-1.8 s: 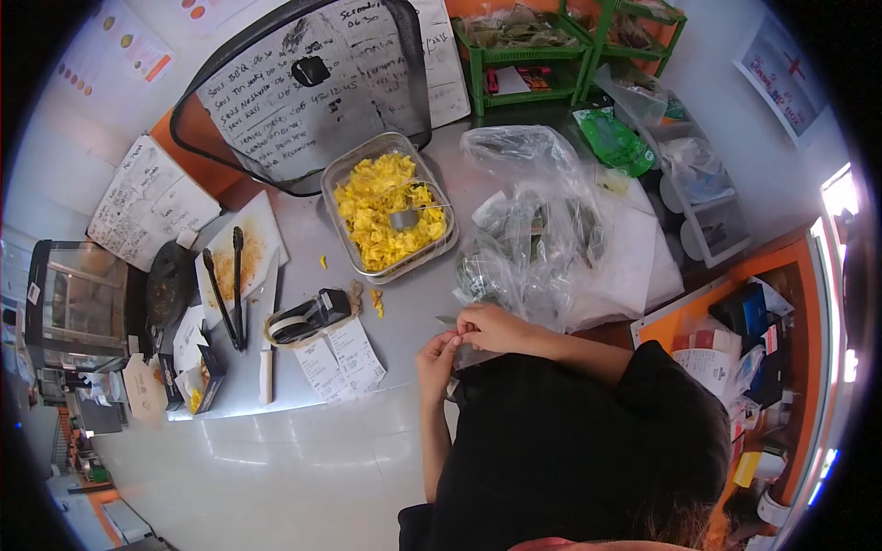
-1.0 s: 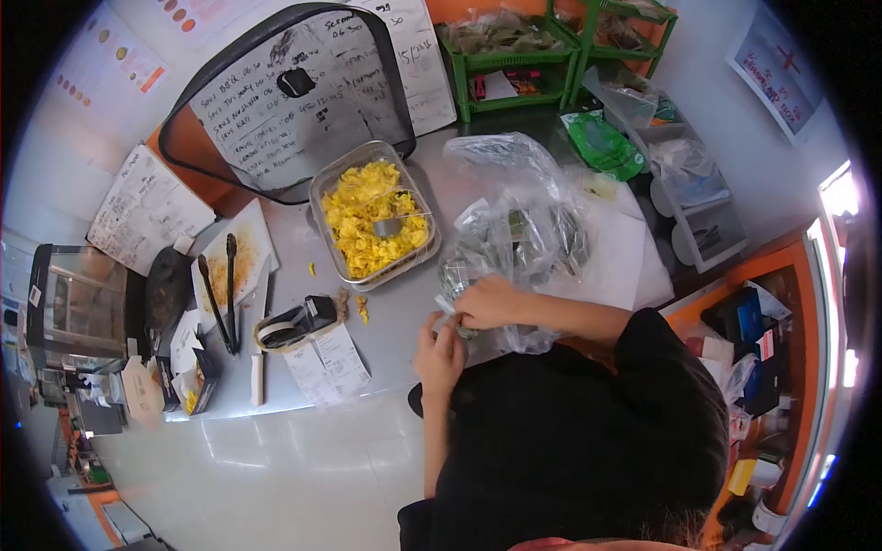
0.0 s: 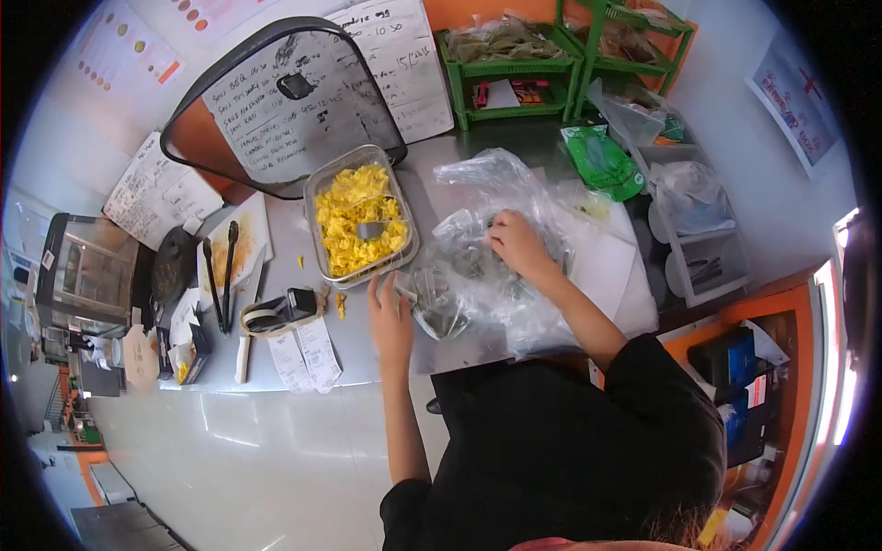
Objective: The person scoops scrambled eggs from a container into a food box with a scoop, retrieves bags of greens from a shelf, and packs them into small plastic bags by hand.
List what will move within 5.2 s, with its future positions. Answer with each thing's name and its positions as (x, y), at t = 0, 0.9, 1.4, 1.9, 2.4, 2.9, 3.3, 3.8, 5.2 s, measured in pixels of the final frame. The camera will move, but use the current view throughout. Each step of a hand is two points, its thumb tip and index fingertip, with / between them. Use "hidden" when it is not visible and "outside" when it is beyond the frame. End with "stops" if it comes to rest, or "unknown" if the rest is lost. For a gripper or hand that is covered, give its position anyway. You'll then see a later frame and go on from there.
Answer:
small plastic bag of green leaves: (407, 292) (400, 301) (400, 301) (400, 301) (400, 301) (405, 289) (401, 294) (403, 308) (397, 333)
small plastic bag of green leaves: (492, 234) (481, 305) (466, 340) (478, 353) (456, 332) (427, 277) (411, 282) (408, 294) (377, 309)
left hand: (402, 297)/(394, 278) (485, 328)/(472, 335) (473, 346)/(470, 351) (472, 354)/(475, 355) (439, 322)/(444, 338) (406, 283)/(400, 296) (394, 293)/(394, 296) (390, 298)/(401, 301) (403, 327)/(394, 308)
right hand: (492, 241)/(492, 233) (491, 343)/(492, 337) (477, 357)/(480, 353) (485, 350)/(492, 345) (459, 342)/(443, 314) (425, 271)/(410, 272) (409, 280)/(403, 278) (402, 292)/(403, 287) (379, 296)/(363, 303)

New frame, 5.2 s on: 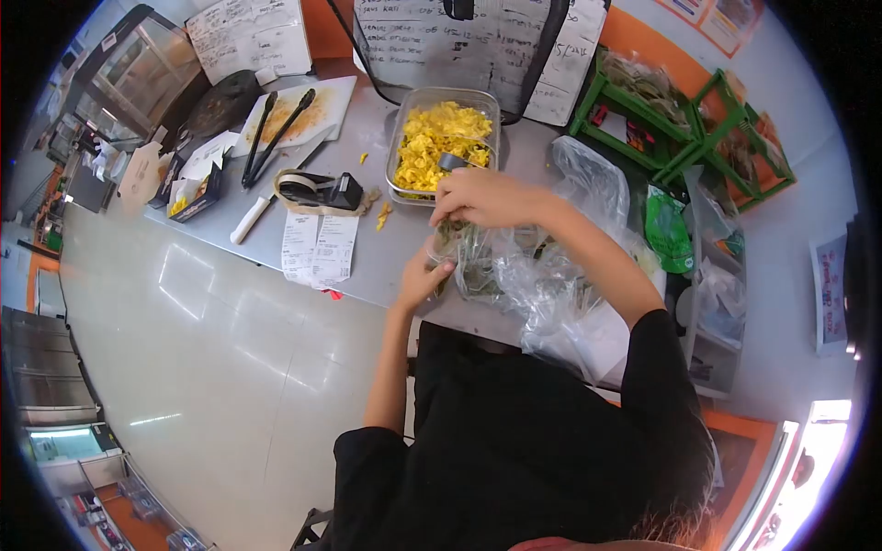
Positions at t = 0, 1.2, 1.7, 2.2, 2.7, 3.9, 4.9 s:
small plastic bag of green leaves: (441, 267) (430, 280) (437, 267) (444, 245) (440, 235) (438, 235) (442, 250)
left hand: (453, 264)/(447, 243) (425, 266)/(454, 227) (442, 254)/(458, 222) (467, 249)/(440, 227) (457, 244)/(428, 213) (461, 240)/(425, 210) (445, 244)/(425, 220)
right hand: (459, 221)/(439, 218) (443, 216)/(439, 206) (442, 231)/(437, 217) (446, 230)/(455, 224) (443, 212)/(442, 209) (447, 215)/(447, 208) (451, 236)/(451, 229)

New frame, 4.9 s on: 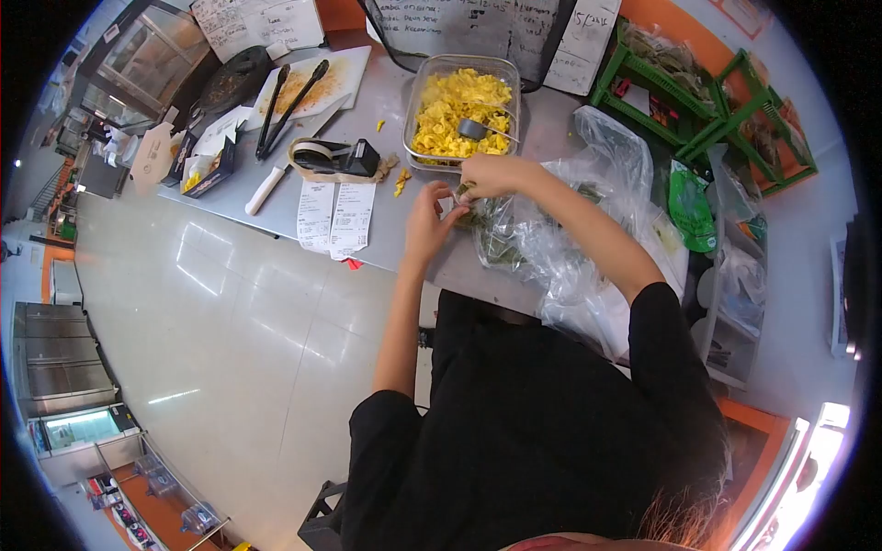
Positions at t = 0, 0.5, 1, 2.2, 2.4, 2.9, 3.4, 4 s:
small plastic bag of green leaves: (462, 216) (452, 202) (453, 201) (451, 197) (449, 198) (445, 194) (446, 195) (456, 205)
small plastic bag of green leaves: (467, 193) (451, 183) (453, 182) (459, 173) (452, 174) (453, 175) (453, 178) (459, 167)
left hand: (464, 210)/(444, 185) (468, 203)/(440, 174) (467, 202)/(439, 168) (460, 198)/(436, 173) (460, 198)/(435, 173) (462, 198)/(431, 170) (462, 196)/(429, 167) (456, 191)/(441, 178)
right hand: (470, 201)/(471, 194) (454, 194)/(452, 184) (454, 180)/(451, 174) (454, 176)/(457, 165) (449, 179)/(449, 165) (458, 178)/(454, 162) (454, 175)/(444, 171) (466, 172)/(448, 149)

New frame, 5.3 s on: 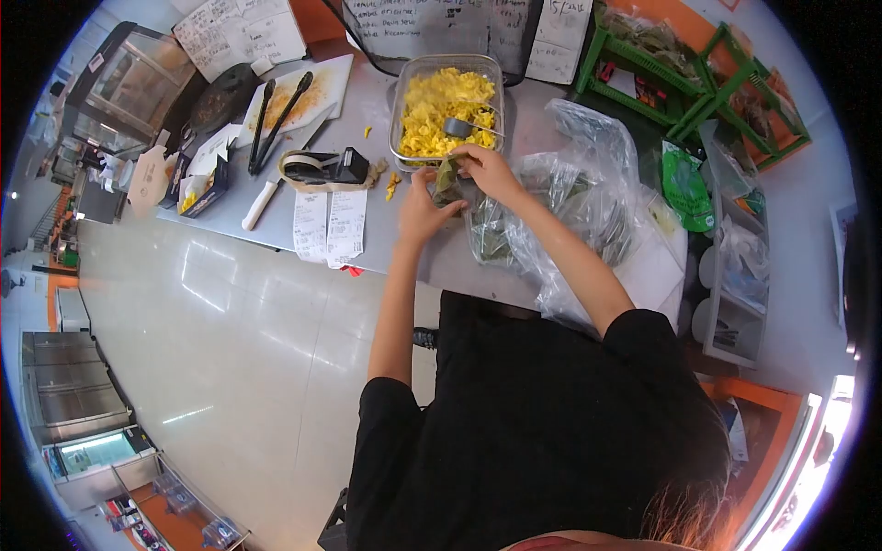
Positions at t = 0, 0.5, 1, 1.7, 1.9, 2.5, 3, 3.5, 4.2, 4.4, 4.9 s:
small plastic bag of green leaves: (446, 201) (448, 203) (446, 208) (447, 225) (442, 253) (469, 315) hidden hidden hidden hidden hidden
small plastic bag of green leaves: (448, 176) (454, 171) (451, 167) (456, 191) (458, 235) (476, 311) (491, 316) (496, 316) stops
left hand: (461, 201)/(433, 171) (447, 196)/(437, 181) (434, 194)/(435, 189) (439, 208)/(442, 199) (440, 261)/(444, 252) (466, 311)/(462, 310) (479, 309)/(476, 305) (490, 310)/(489, 300) (491, 315)/(483, 304) stops
right hand: (457, 162)/(450, 154) (455, 164)/(465, 152) (452, 171)/(459, 157) (455, 213)/(454, 199) (456, 246)/(457, 236) (478, 319)/(481, 318) (490, 314)/(497, 309) (501, 297)/(509, 289) stops

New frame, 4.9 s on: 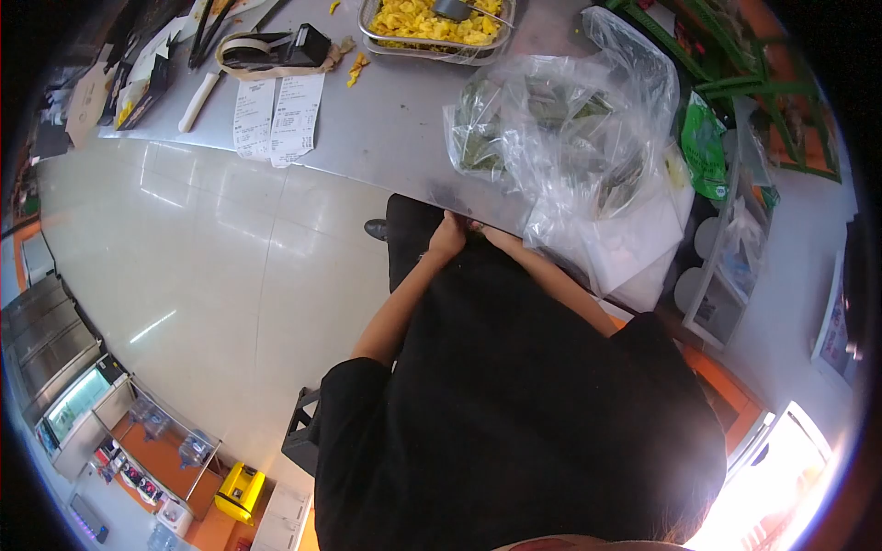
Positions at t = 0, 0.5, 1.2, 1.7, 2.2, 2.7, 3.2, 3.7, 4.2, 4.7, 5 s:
left hand: (462, 222)/(452, 211) (461, 220)/(458, 213) (465, 221)/(460, 213) (464, 223)/(461, 222) (472, 224)/(466, 221) (476, 220)/(470, 217) (475, 218)/(469, 218) (462, 219)/(461, 219) stops

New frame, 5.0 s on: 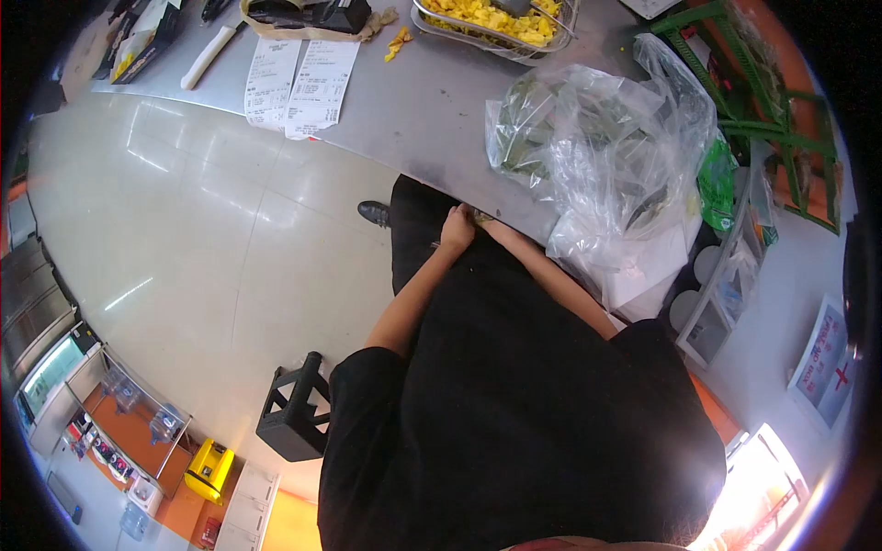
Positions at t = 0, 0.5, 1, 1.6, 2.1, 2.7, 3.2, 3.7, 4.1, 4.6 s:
small plastic bag of green leaves: hidden (462, 222) (455, 189) (527, 122) (507, 121) (476, 137) (470, 133) (477, 121) (483, 111) (470, 106)
small plastic bag of green leaves: (481, 216) (476, 223) (491, 174) (639, 93) (590, 109) (528, 91) (506, 113) (496, 102) (490, 92) (492, 79)
left hand: (466, 219)/(468, 211) (461, 222)/(460, 217) (476, 207)/(449, 162) (555, 133)/(518, 108) (529, 126)/(499, 106) (484, 114)/(479, 86) (481, 121)/(483, 113) (484, 137)/(471, 88) (501, 121)/(477, 92) (500, 114)/(472, 80)
right hand: (478, 211)/(484, 195) (475, 217)/(477, 211) (510, 167)/(490, 158) (643, 100)/(621, 87) (582, 121)/(577, 105) (513, 88)/(522, 75) (488, 123)/(499, 111) (488, 108)/(487, 98) (488, 104)/(490, 85) (505, 93)/(488, 67)

